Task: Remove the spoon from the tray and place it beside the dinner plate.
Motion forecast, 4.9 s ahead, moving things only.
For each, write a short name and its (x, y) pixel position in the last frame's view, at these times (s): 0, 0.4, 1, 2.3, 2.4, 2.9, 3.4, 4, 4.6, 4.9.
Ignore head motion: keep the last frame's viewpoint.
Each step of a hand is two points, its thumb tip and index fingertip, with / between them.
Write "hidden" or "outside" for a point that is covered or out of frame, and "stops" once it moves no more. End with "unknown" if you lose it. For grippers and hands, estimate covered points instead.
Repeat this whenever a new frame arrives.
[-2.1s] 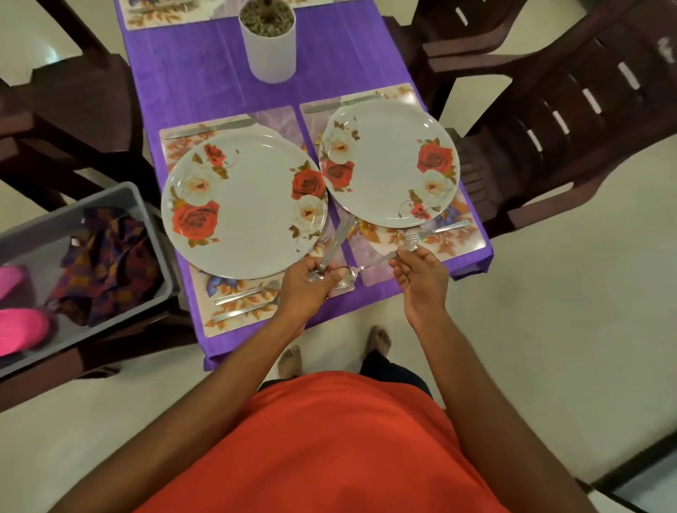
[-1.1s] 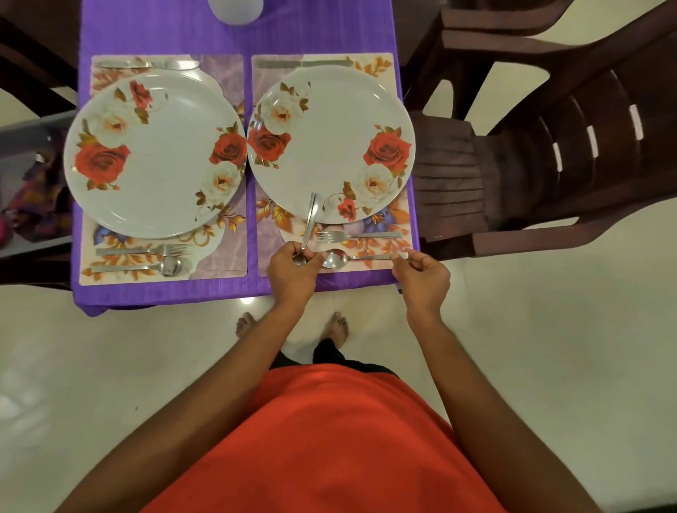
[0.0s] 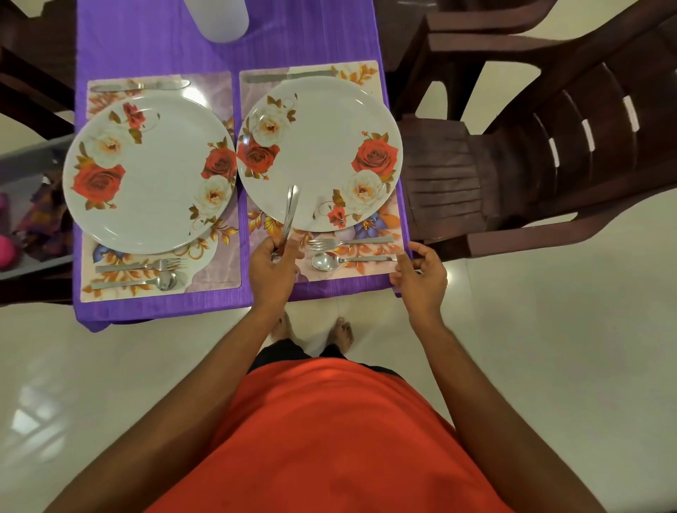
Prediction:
metal spoon: hidden (334, 189) (275, 109) (577, 180) (647, 175) outside outside outside outside outside
metal spoon: (288, 220) (320, 189) (250, 80) (590, 141) (668, 134) outside outside outside outside outside
left hand: (293, 237)/(294, 247) (302, 215)/(316, 207) (249, 102)/(255, 104) (573, 161)/(568, 171) (642, 157)/(644, 167) outside outside outside outside outside
right hand: (402, 251)/(411, 244) (365, 187)/(366, 179) (313, 96)/(316, 95) (581, 183)/(569, 190) (656, 177)/(636, 183) outside outside outside outside outside

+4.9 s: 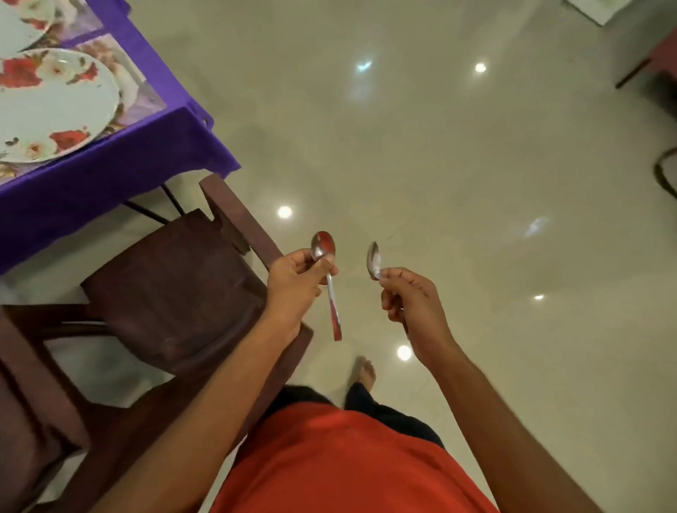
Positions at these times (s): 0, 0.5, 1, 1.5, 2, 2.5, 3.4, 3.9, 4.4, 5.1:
metal spoon: (379, 277) (338, 161) (242, 67) (122, 37) outside outside outside stops
metal spoon: (330, 283) (305, 191) (201, 119) (122, 106) (33, 163) outside outside outside outside (1, 20)
left hand: (329, 256)/(331, 257) (298, 170)/(298, 173) (187, 108)/(192, 112) (106, 107)/(114, 104) (33, 161)/(45, 166) outside outside outside outside (10, 32)/(21, 30)
right hand: (383, 281)/(372, 280) (327, 152)/(321, 147) (222, 65)/(219, 58) (122, 33)/(103, 20) outside outside outside outside outside outside

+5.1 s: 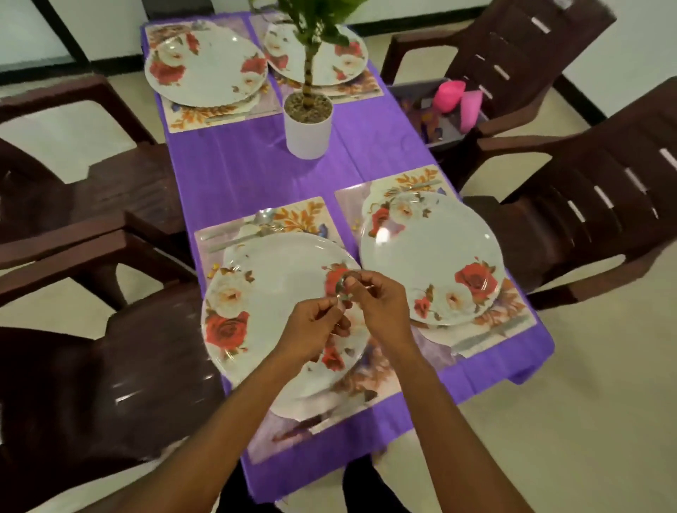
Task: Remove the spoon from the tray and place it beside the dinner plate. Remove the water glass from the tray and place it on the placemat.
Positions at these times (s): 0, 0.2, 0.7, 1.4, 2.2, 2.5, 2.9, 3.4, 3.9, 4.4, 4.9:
metal spoon: (343, 301) (411, 336) (459, 324) (409, 174) (402, 179) (401, 179) (401, 179) (402, 177) (407, 174) stops
left hand: (339, 303)/(349, 312) (416, 323)/(423, 331) (452, 318)/(445, 309) (386, 171)/(388, 176) (386, 178)/(385, 177) (383, 176)/(381, 175) (383, 176)/(378, 178) (382, 169)/(376, 175) (390, 158)/(389, 163) (519, 177)/(523, 177) (541, 168)/(544, 170)
right hand: (350, 281)/(345, 278) (415, 296)/(408, 290) (484, 331)/(471, 319) (428, 170)/(424, 168) (424, 174)/(423, 174) (421, 172)/(422, 172) (420, 173)/(420, 171) (426, 166)/(422, 164) (455, 169)/(450, 171) (531, 179)/(527, 179) (561, 149)/(555, 151)

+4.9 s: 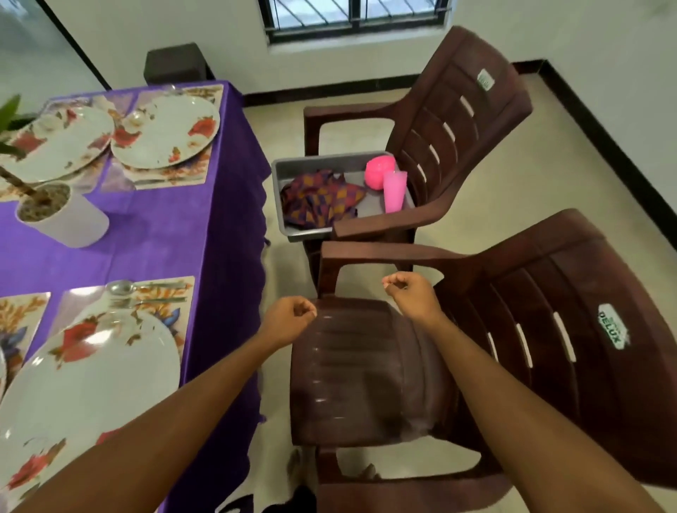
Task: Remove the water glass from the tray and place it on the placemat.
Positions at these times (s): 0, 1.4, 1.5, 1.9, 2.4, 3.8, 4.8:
pink plastic cup: (395, 190) (392, 192) (392, 193) (391, 193) (373, 178) (135, 377) outside
left hand: (314, 312)/(317, 314) (334, 227)/(333, 210) (335, 228)/(335, 213) (335, 225)/(331, 217) (341, 212)/(333, 198) (155, 380)/(134, 329) outside
right hand: (384, 284)/(381, 284) (381, 192)/(399, 169) (380, 194)/(397, 173) (380, 195)/(393, 184) (366, 187)/(378, 184) (102, 352)/(137, 337) outside/(54, 276)

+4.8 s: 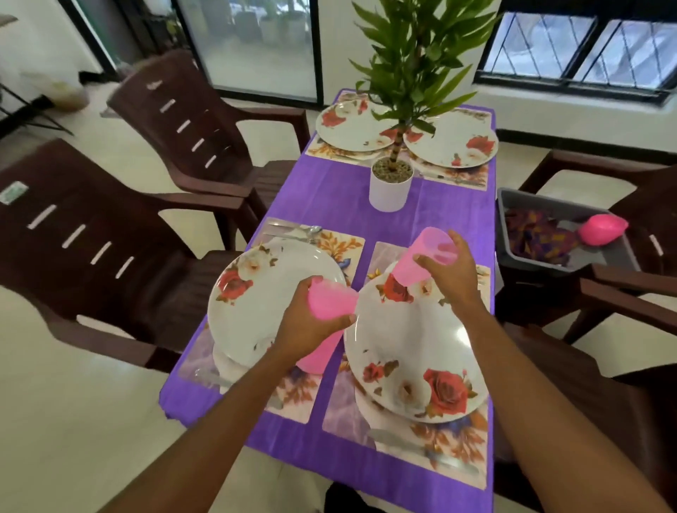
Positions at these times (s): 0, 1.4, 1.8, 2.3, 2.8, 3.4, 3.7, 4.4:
pink plastic cup: (425, 257) (398, 238) stops
pink plastic cup: (327, 320) (295, 275) (273, 265) (251, 268) (264, 252) (261, 255) (253, 273) (152, 345)
left hand: (355, 315)/(321, 277) (312, 288)/(309, 246) (290, 276)/(288, 234) (270, 273)/(263, 236) (283, 255)/(272, 220) (282, 258)/(269, 222) (270, 279)/(263, 238) (166, 359)/(162, 318)
right hand: (414, 255)/(448, 231) (302, 256)/(320, 254) (266, 240)/(298, 247) (309, 200)/(351, 202) (311, 214)/(352, 203) (312, 221)/(356, 207) (291, 248)/(304, 260) (143, 327)/(179, 325)

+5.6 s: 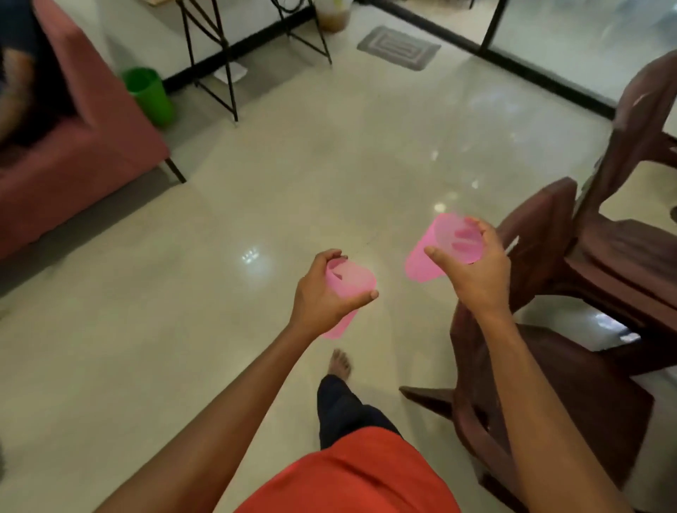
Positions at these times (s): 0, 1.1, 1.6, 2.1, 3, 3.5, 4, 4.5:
pink plastic cup: (444, 246) (591, 64) outside outside outside outside outside outside
pink plastic cup: (346, 294) (540, 50) (630, 4) outside outside outside outside outside
left hand: (376, 293)/(341, 251) (564, 42)/(550, 38) outside outside outside outside outside outside
right hand: (428, 246)/(463, 219) (571, 57)/(613, 61) outside outside outside outside outside outside

